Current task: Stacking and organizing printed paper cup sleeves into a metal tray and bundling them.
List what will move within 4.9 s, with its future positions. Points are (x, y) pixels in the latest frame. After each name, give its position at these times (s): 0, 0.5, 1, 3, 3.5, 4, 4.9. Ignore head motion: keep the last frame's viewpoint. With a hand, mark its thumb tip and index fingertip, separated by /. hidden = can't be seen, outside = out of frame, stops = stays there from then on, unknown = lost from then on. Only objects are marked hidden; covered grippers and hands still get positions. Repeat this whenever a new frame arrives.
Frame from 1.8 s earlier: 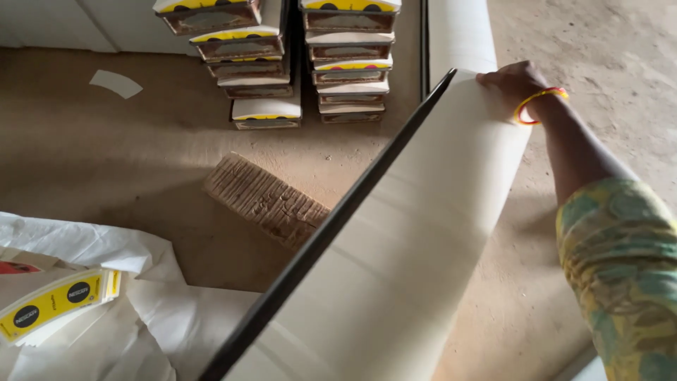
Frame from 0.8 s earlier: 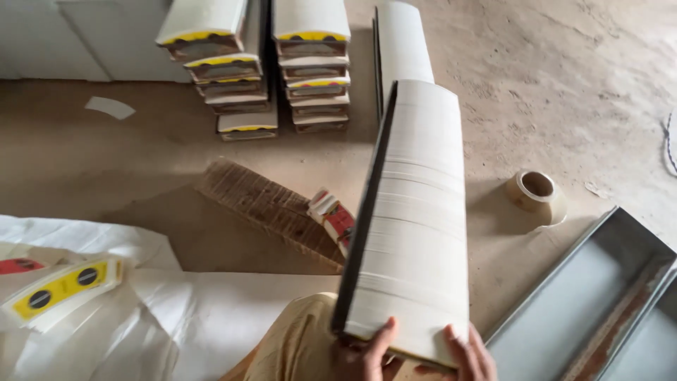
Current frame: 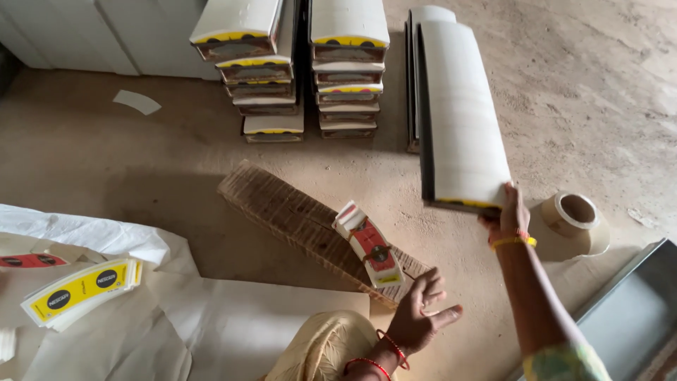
metal tray filled with cup sleeves: (462, 116) (445, 84) (435, 73) outside stops
long rusty metal tray: (629, 315) (629, 315) (629, 315) hidden hidden (250, 274) outside
left hand: (461, 309)/(431, 268) (458, 303)/(448, 284) (462, 314)/(452, 298) outside outside outside outside
right hand: (509, 182)/(499, 192) (487, 156)/(489, 167) (478, 122)/(476, 132) unknown

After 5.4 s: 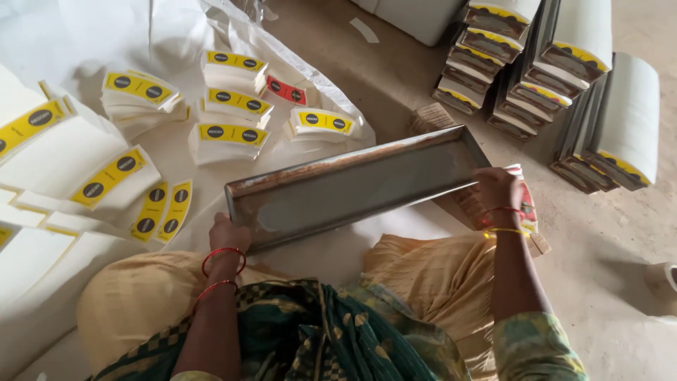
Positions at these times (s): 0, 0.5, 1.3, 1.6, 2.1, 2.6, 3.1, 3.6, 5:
long rusty metal tray: (358, 185) (399, 175) (389, 179) stops
stack of yellow cup sleeves: (323, 125) (323, 125) (323, 125) (323, 125) (317, 140) (315, 149) (315, 152) (303, 138) (542, 309)
left hand: (247, 225)/(227, 219) (277, 235)/(277, 213) (184, 174)/(182, 171) (182, 173)/(182, 173) (182, 176)/(182, 179) (183, 177)/(183, 180) (182, 177)/(183, 180) (198, 173)/(191, 172) (519, 308)/(551, 257)
right hand: (480, 172)/(479, 171) (496, 183)/(499, 179) (346, 139)/(348, 121) (316, 133)/(313, 126) (311, 143)/(311, 137) (309, 155)/(305, 142) (316, 163)/(308, 130) (307, 158)/(305, 114) (525, 314)/(563, 261)

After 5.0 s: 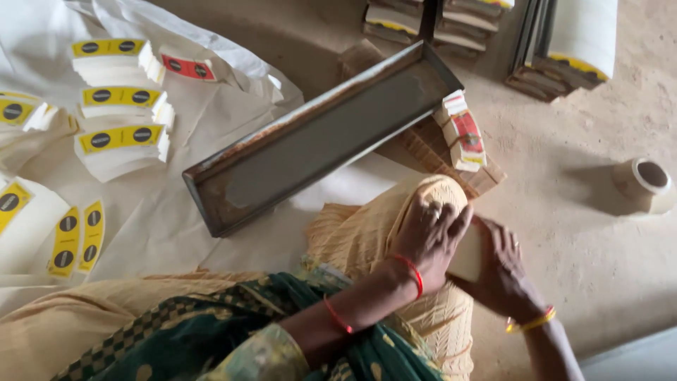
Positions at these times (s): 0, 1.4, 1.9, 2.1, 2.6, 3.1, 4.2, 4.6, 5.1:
stack of yellow cup sleeves: (465, 252) (442, 207) (491, 225) (457, 243) (456, 229) (453, 216) (457, 213) (442, 221) (466, 250)
left hand: (441, 257)/(464, 198) (433, 240)/(416, 180) (448, 238)/(472, 184) (437, 250)/(452, 200) (448, 240)/(450, 184) (445, 245)/(448, 181) (443, 244)/(429, 192) (446, 245)/(430, 194) (442, 255)/(452, 211)
right hand: (452, 258)/(481, 198) (437, 232)/(481, 136) (460, 263)/(475, 195) (442, 264)/(460, 208) (442, 252)/(461, 192) (441, 244)/(457, 186) (416, 262)/(457, 184) (447, 242)/(492, 158) (449, 277)/(462, 220)

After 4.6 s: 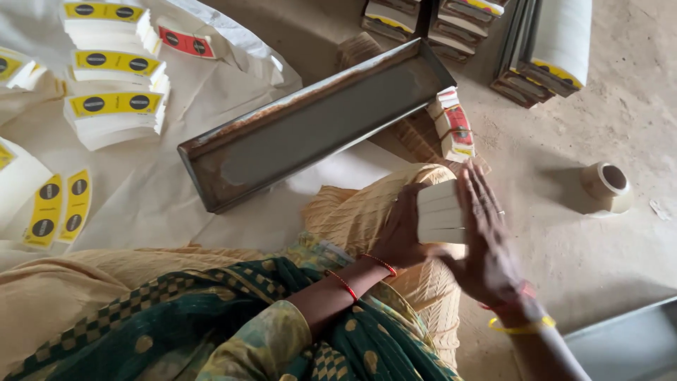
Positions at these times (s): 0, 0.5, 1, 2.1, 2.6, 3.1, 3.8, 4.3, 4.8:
stack of yellow cup sleeves: (442, 214) (452, 248) (454, 247) (204, 184) (199, 190) (212, 187) (206, 200) stops
stack of yellow cup sleeves: (116, 111) (116, 111) (116, 111) (116, 111) (116, 111) (116, 111) (116, 111) (101, 158) (83, 174)
left hand: (443, 238)/(432, 188) (439, 248)/(451, 205) (438, 258)/(444, 202) (196, 186)/(204, 178) (168, 186)/(170, 166) (196, 185)/(204, 187) (145, 169)/(139, 165) (88, 171)/(126, 160) (82, 187)/(101, 168)
right hand: (461, 226)/(509, 148) (443, 270)/(460, 214) (447, 268)/(457, 211) (204, 213)/(245, 178) (199, 209)/(195, 172) (240, 171)/(247, 172) (166, 134)/(170, 116) (120, 157)/(131, 136) (121, 188)/(119, 144)

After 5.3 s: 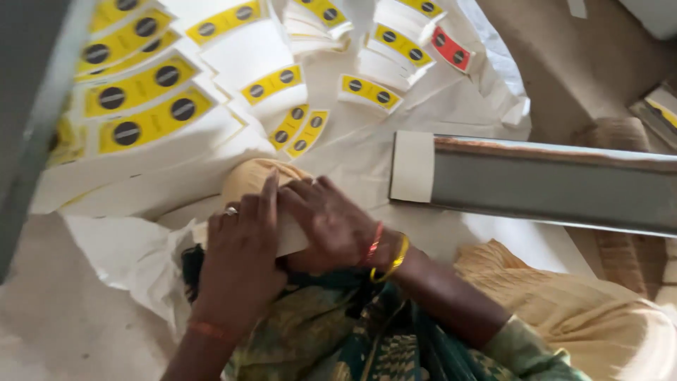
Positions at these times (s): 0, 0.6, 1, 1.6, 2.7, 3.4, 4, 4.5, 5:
stack of yellow cup sleeves: (288, 228) (274, 237) (269, 242) (231, 236) (263, 213) (267, 212) (248, 254) (409, 212) (476, 169)
left hand: (274, 260)/(270, 174) (279, 249)/(262, 190) (271, 255)/(255, 204) (277, 221)/(236, 192) (264, 231)/(249, 185) (268, 233)/(258, 187) (280, 243)/(256, 203) (366, 205)/(397, 166) (395, 153)/(399, 143)
right hand: (286, 265)/(271, 194) (290, 256)/(273, 197) (291, 263)/(268, 205) (224, 296)/(236, 180) (276, 229)/(258, 172) (281, 232)/(260, 174) (241, 278)/(195, 233) (396, 246)/(410, 188) (462, 181)/(498, 179)

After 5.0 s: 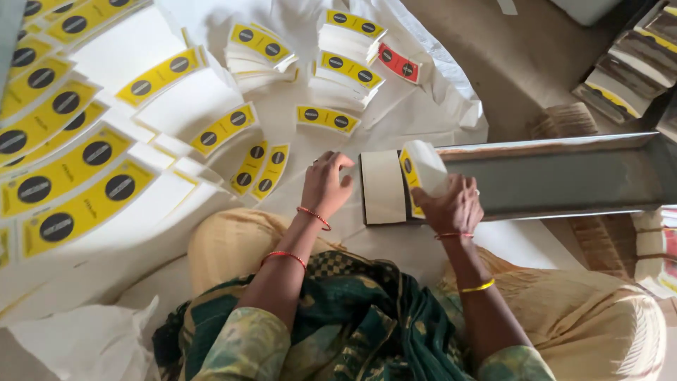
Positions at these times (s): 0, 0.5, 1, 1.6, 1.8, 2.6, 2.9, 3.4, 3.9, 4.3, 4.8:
stack of yellow cup sleeves: (423, 178) (410, 183) (404, 181) (399, 174) (401, 174) (400, 173) (401, 173) (399, 178) (402, 186) (402, 196) (402, 196)
left hand: (344, 176)/(345, 165) (342, 174)/(341, 166) (343, 168)/(349, 160) (371, 155)/(383, 136) (371, 155)/(384, 136) (388, 152)/(400, 124) (394, 150)/(407, 119) (353, 139)/(358, 131) (416, 182)/(397, 144) (407, 172)/(388, 135) (304, 136)/(314, 148)
right hand: (414, 191)/(447, 183) (393, 184)/(434, 163) (385, 165)/(400, 134) (418, 168)/(418, 169) (418, 168)/(418, 171) (425, 164)/(417, 174) (420, 167)/(416, 183) (413, 170)/(415, 177) (430, 171)/(424, 178) (430, 172)/(426, 179) (337, 136)/(344, 125)

